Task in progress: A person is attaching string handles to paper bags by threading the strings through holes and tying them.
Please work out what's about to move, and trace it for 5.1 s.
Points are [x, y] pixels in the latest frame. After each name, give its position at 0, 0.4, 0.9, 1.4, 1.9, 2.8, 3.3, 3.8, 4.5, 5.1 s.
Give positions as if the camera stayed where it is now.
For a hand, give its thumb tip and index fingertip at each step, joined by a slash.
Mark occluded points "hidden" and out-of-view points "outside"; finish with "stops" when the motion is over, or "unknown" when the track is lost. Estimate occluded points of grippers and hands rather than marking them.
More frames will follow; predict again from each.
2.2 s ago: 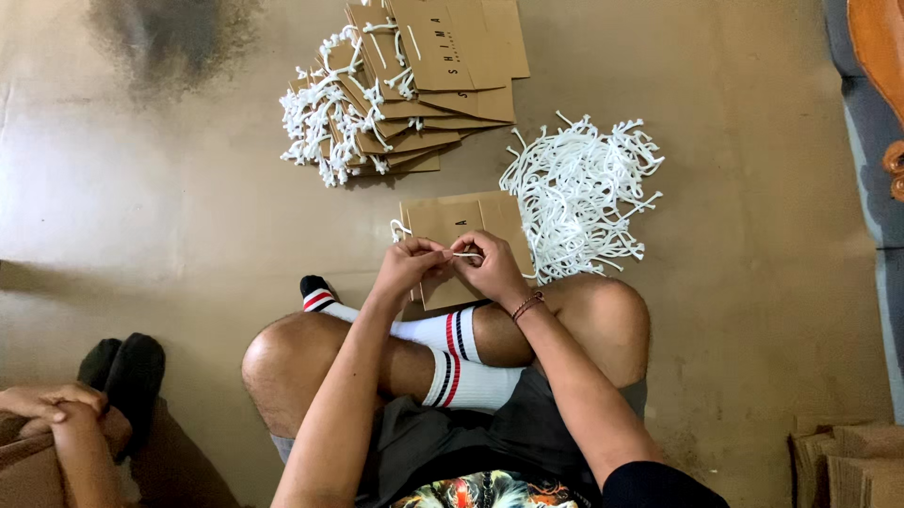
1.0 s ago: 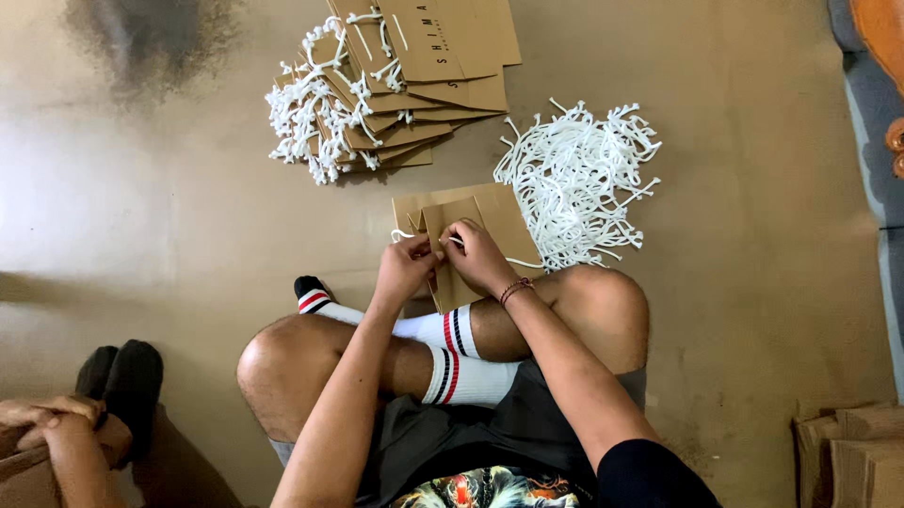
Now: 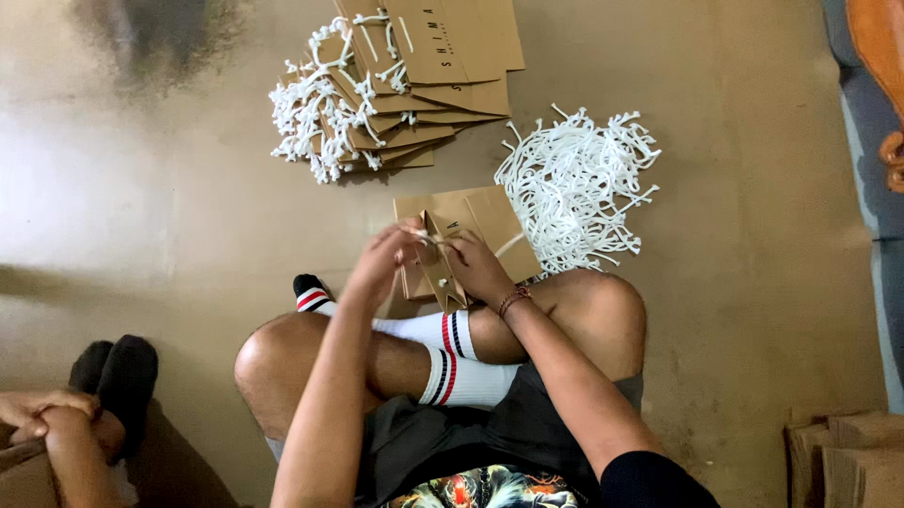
white string handle: [460, 250] [448, 244] [445, 254] [447, 237] [450, 237] [443, 240] [435, 244] [451, 216] [452, 224] [445, 233]
left hand: [420, 239]/[425, 239] [435, 252]/[447, 236] [437, 264]/[443, 250] [446, 246]/[446, 242] [439, 248]/[443, 246] [444, 249]/[444, 245] [428, 252]/[421, 236] [434, 232]/[432, 229] [446, 255]/[447, 232] [437, 253]/[430, 238]
right hand: [444, 247]/[441, 250] [449, 250]/[438, 231] [441, 265]/[442, 257] [450, 250]/[443, 234] [446, 244]/[447, 246] [458, 235]/[455, 236] [457, 242]/[452, 238] [461, 241]/[466, 234] [451, 261]/[444, 241] [439, 257]/[440, 251]

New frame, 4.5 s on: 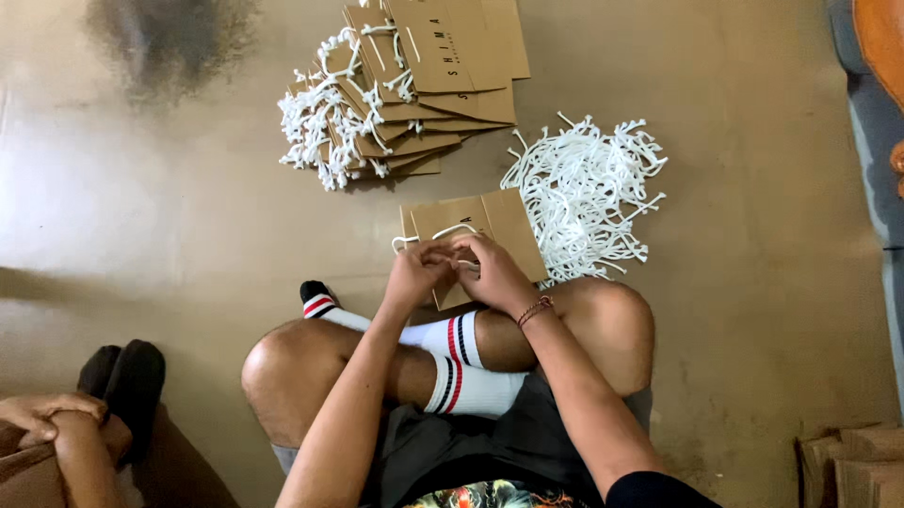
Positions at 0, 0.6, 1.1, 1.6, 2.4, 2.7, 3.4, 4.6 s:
white string handle: [458, 233] [452, 241] [459, 243] [463, 245] [461, 240] [429, 265] [448, 259] [449, 252]
left hand: [452, 264]/[453, 241] [443, 262]/[435, 247] [430, 272]/[433, 270] [440, 271]/[444, 269] [444, 276]/[448, 275] [410, 232]/[412, 228] [438, 256]/[437, 246] [454, 259]/[451, 254]
right hand: [457, 270]/[450, 250] [445, 267]/[446, 260] [445, 275]/[453, 276] [452, 279]/[449, 282] [450, 269]/[441, 259] [445, 275]/[441, 255] [456, 266]/[444, 262] [459, 251]/[456, 251]

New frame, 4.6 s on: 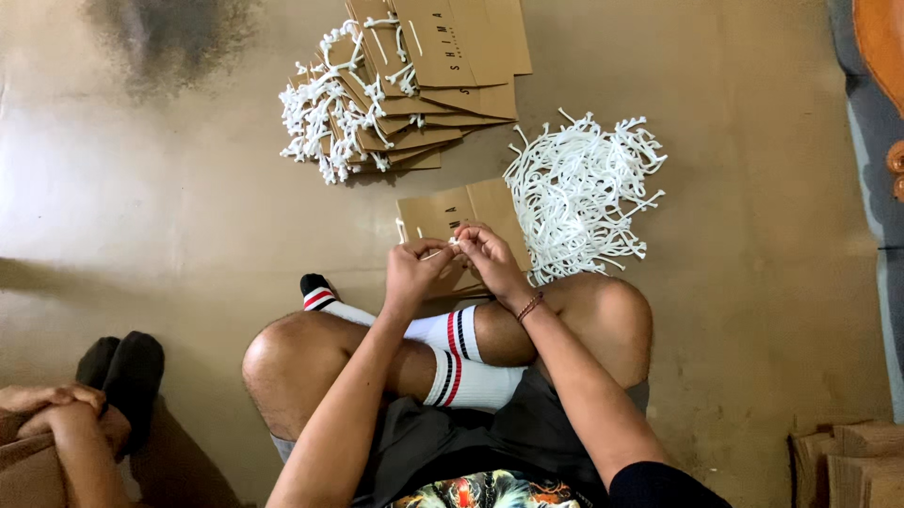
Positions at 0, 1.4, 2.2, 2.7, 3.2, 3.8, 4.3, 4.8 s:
brown paper bag: [466, 237] [481, 242] [487, 229] [475, 223] [444, 110] [447, 47] stops
white string handle: [449, 244] [437, 289] [450, 251] [434, 241] [402, 124] [399, 43] stops
left hand: [455, 250]/[453, 245] [431, 252]/[422, 253] [457, 272]/[452, 266] [434, 260]/[438, 254] [405, 181]/[395, 155] [432, 261]/[403, 236] [434, 247]/[432, 242] [427, 246]/[431, 252]
right hand: [461, 242]/[458, 242] [448, 282]/[439, 271] [457, 270]/[459, 264] [454, 286]/[453, 288] [540, 207]/[537, 198] [550, 211]/[544, 206] [465, 248]/[467, 249] [452, 260]/[456, 258]

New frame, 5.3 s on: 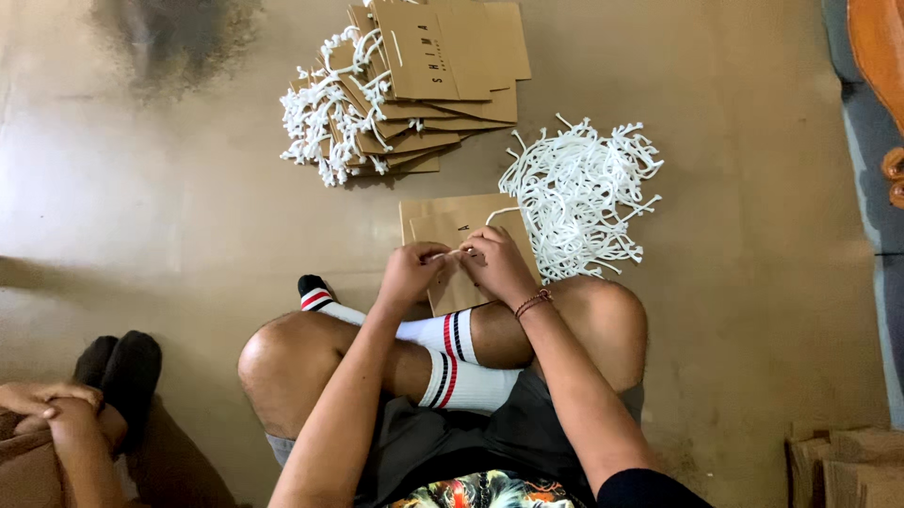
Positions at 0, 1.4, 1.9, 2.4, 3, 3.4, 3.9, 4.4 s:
white string handle: [475, 243] [483, 242] [488, 244] [485, 248] [479, 246] [454, 248] stops
left hand: [444, 259]/[448, 248] [423, 257]/[414, 250] [440, 266]/[439, 244] [439, 244]/[444, 241] [435, 253]/[437, 255] [434, 251]/[446, 244] [444, 241]/[442, 238] [445, 255]/[449, 253]
right hand: [457, 254]/[462, 251] [448, 256]/[448, 254] [454, 246]/[454, 245] [444, 266]/[445, 255] [453, 257]/[448, 257] [454, 260]/[443, 223] [448, 248]/[442, 238] [452, 249]/[454, 253]

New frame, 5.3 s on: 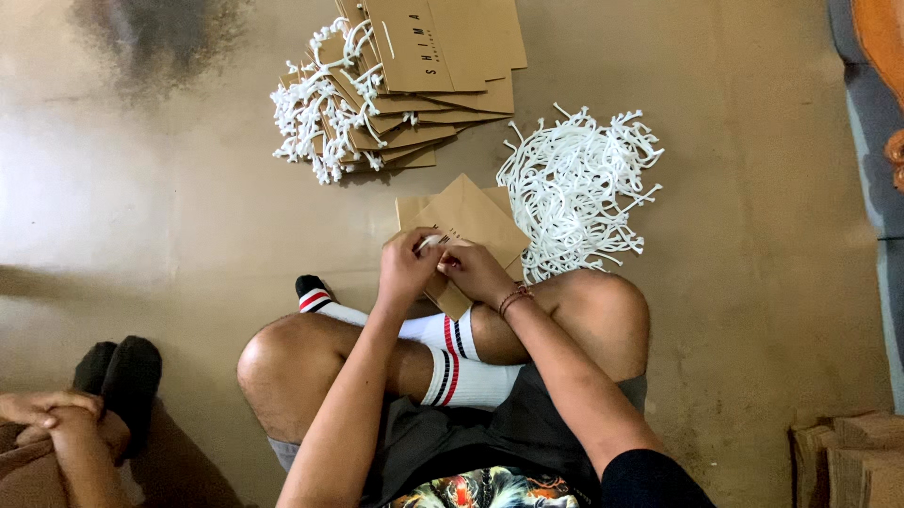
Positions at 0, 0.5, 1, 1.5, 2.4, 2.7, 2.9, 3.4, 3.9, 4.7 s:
white string handle: [429, 243] [473, 211] [450, 232] [450, 245] [440, 242] [444, 243] [444, 243] [446, 242] [431, 238] [436, 245]
left hand: [439, 246]/[439, 233] [417, 251]/[401, 229] [449, 248]/[453, 238] [442, 252]/[428, 230] [415, 263]/[417, 262] [423, 265]/[428, 267] [427, 265]/[432, 266] [434, 273]/[429, 275] [409, 240]/[428, 247] [429, 245]/[427, 236]
right hand: [439, 266]/[439, 261] [516, 209]/[512, 193] [461, 243]/[461, 237] [447, 257]/[444, 246] [435, 270]/[437, 270] [434, 273]/[437, 272] [442, 274]/[441, 273] [447, 270]/[434, 254] [447, 257]/[439, 248] [448, 253]/[438, 245]

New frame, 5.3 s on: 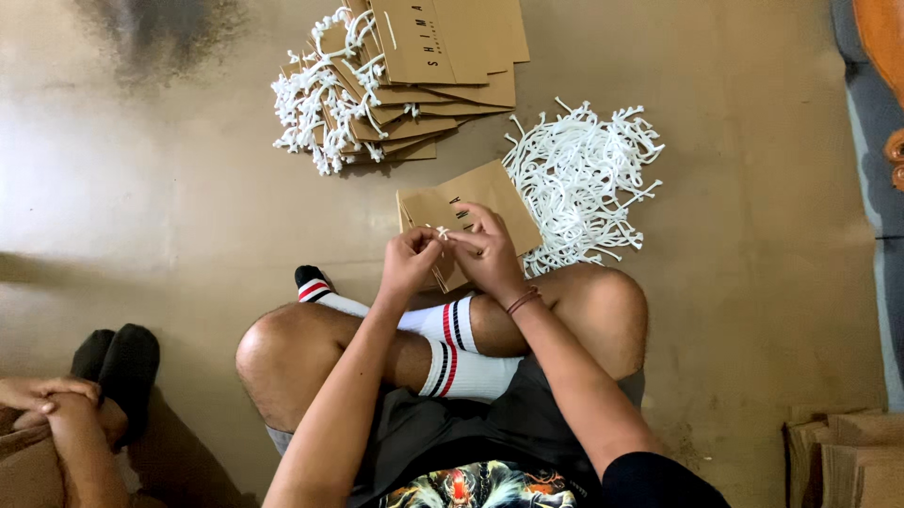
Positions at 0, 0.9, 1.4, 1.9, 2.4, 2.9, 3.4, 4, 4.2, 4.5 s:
brown paper bag: [477, 224] [465, 223] [463, 198] [457, 222] [468, 242] stops
white string handle: [442, 233] [441, 239] [429, 216] [390, 222] [394, 228] [399, 236] stops
white string handle: hidden hidden hidden [548, 207] [488, 224] [470, 231] [467, 219] [476, 222] [474, 220] [466, 228]
left hand: [441, 241]/[443, 239] [447, 244]/[444, 238] [416, 239]/[420, 222] [400, 238]/[394, 236] [427, 238]/[426, 231] [452, 235]/[449, 216] [437, 239]/[435, 233] [465, 258]/[456, 217] [460, 251]/[458, 237] [466, 258]/[466, 239]
right hand: [451, 239]/[446, 234] [455, 234]/[453, 239] [527, 206]/[529, 189] [545, 214]/[540, 210] [477, 239]/[466, 229] [468, 254]/[454, 240] [498, 216]/[497, 212] [471, 237]/[466, 229] [475, 230]/[473, 222] [468, 231]/[469, 221]

